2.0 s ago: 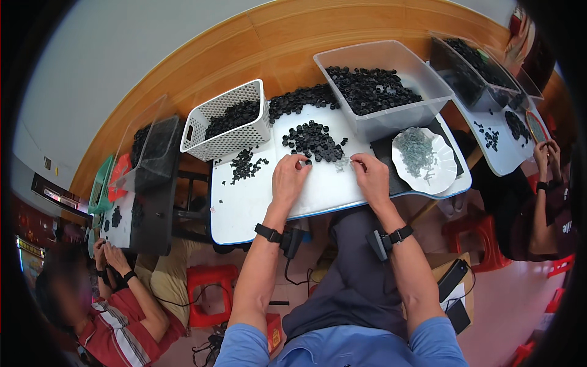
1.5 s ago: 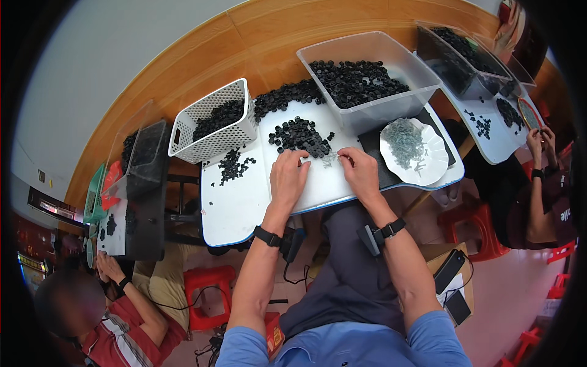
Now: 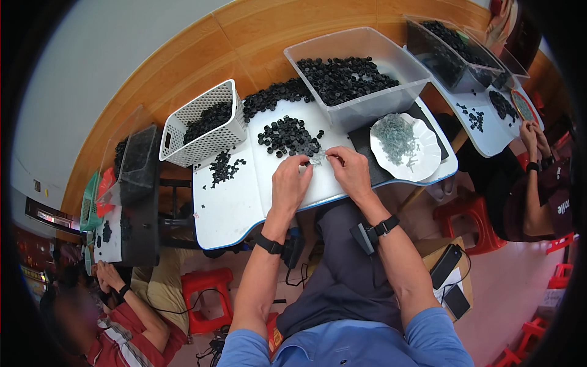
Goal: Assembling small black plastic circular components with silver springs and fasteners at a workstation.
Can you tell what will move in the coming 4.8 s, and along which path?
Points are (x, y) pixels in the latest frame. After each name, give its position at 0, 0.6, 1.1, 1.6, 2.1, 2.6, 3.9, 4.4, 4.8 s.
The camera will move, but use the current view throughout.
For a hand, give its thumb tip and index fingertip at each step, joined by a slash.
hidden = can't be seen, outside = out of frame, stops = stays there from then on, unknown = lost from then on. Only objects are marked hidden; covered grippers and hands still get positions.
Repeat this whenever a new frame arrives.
black plastic round base: (305, 163) (313, 167) hidden hidden hidden hidden (323, 167) (323, 163) (308, 164)
left hand: (310, 167)/(305, 159) (318, 170)/(313, 163) (318, 172)/(315, 164) (290, 163)/(287, 156) (289, 166)/(287, 158) (301, 167)/(299, 160) (314, 175)/(312, 163) (300, 170)/(294, 162) (303, 173)/(298, 163)
right hand: (331, 157)/(329, 153) (324, 160)/(321, 156) (322, 168)/(321, 165) (305, 168)/(303, 166) (301, 168)/(300, 165) (310, 165)/(309, 161) (325, 169)/(323, 164) (324, 167)/(323, 162) (311, 166)/(308, 159)

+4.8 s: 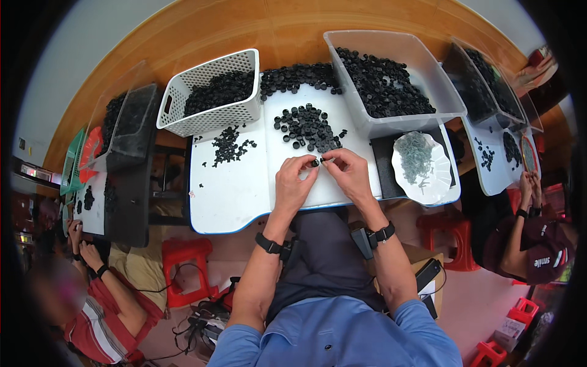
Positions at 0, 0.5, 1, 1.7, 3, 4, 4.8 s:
black plastic round base: (323, 161) (318, 163) (317, 163) (318, 165) hidden (302, 160) hidden
left hand: (316, 169)/(314, 158) (316, 171)/(313, 160) (317, 170)/(314, 157) (318, 172)/(314, 162) (295, 160)/(295, 154) (302, 164)/(300, 156) (280, 147)/(278, 140)
right hand: (326, 163)/(325, 156) (324, 165)/(322, 157) (325, 164)/(323, 158) (325, 165)/(323, 161) (310, 169)/(311, 166) (350, 158)/(350, 155) (356, 159)/(354, 156)

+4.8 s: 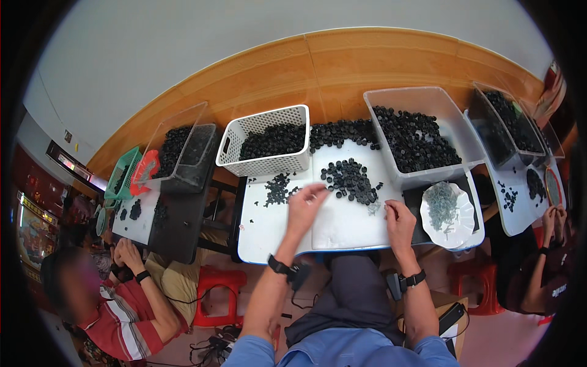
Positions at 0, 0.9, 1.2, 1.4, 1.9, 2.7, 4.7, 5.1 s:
black plastic round base: hidden (347, 194) (349, 198) (353, 207) (359, 213) (359, 213) (372, 208) (372, 208)
black plastic round cap: hidden hidden hidden hidden hidden hidden (349, 197) (358, 207)
left hand: (324, 193)/(323, 187) (346, 200)/(344, 193) (349, 203)/(345, 195) (356, 211)/(351, 203) (360, 216)/(356, 208) (362, 216)/(360, 208) (348, 203)/(345, 194) (359, 212)/(355, 203)
right hand: (389, 207)/(388, 204) (380, 207)/(382, 204) (382, 207)/(382, 204) (378, 207)/(377, 203) (366, 212)/(367, 207) (364, 214)/(365, 210) (373, 211)/(372, 206) (372, 211)/(373, 206)

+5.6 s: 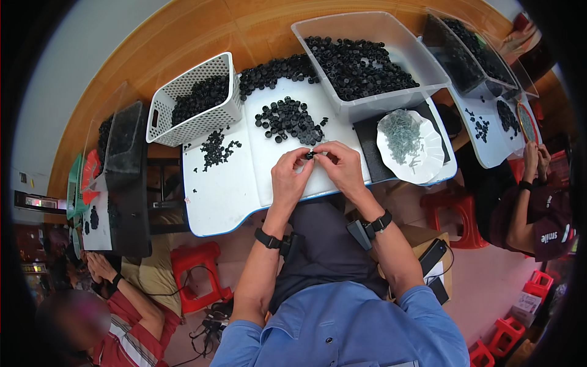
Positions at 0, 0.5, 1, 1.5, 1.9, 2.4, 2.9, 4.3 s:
right hand: (317, 156)/(316, 149) (317, 157)/(316, 151) (319, 156)/(316, 150) (319, 157)/(316, 153) (317, 160)/(313, 155) (321, 154)/(318, 147) (336, 146)/(335, 139) (333, 152)/(336, 147)

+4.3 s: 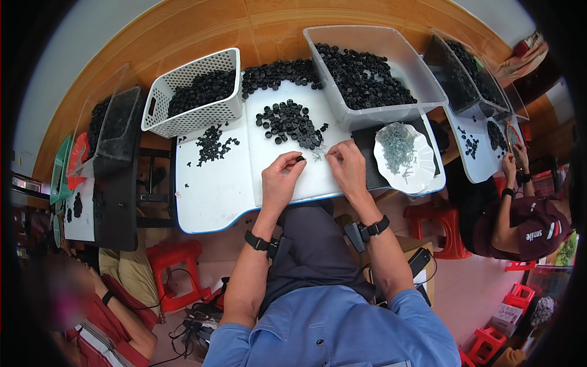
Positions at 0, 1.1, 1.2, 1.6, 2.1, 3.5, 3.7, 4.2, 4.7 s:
black plastic round base: hidden hidden hidden hidden hidden (295, 147) (295, 148) (308, 153) (313, 156)
left hand: (303, 162)/(299, 153) (228, 95)/(214, 73) (257, 111)/(253, 92) (316, 154)/(315, 149) (313, 153)/(311, 150) (301, 152)/(297, 143) (301, 151)/(297, 143) (311, 159)/(308, 150) (314, 161)/(312, 152)

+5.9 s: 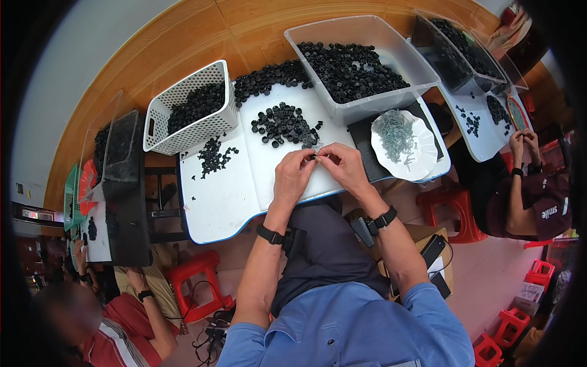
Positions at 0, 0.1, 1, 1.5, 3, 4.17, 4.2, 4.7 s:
black plastic round base: (312, 157) (312, 157) (317, 157) (323, 150) (307, 157) stops
black plastic round cap: hidden hidden hidden (276, 143) (306, 158) stops
left hand: (314, 161)/(311, 152) (314, 161)/(311, 153) (317, 160)/(314, 151) (278, 150)/(270, 142) (308, 163)/(303, 151) (311, 163)/(306, 154) (311, 163)/(306, 154) (306, 161)/(304, 152)
right hand: (320, 158)/(320, 154) (320, 158)/(321, 155) (322, 157)/(319, 150) (326, 154)/(323, 147) (315, 158)/(311, 153) (316, 158)/(313, 155) (316, 158)/(313, 155) (313, 161)/(308, 156)

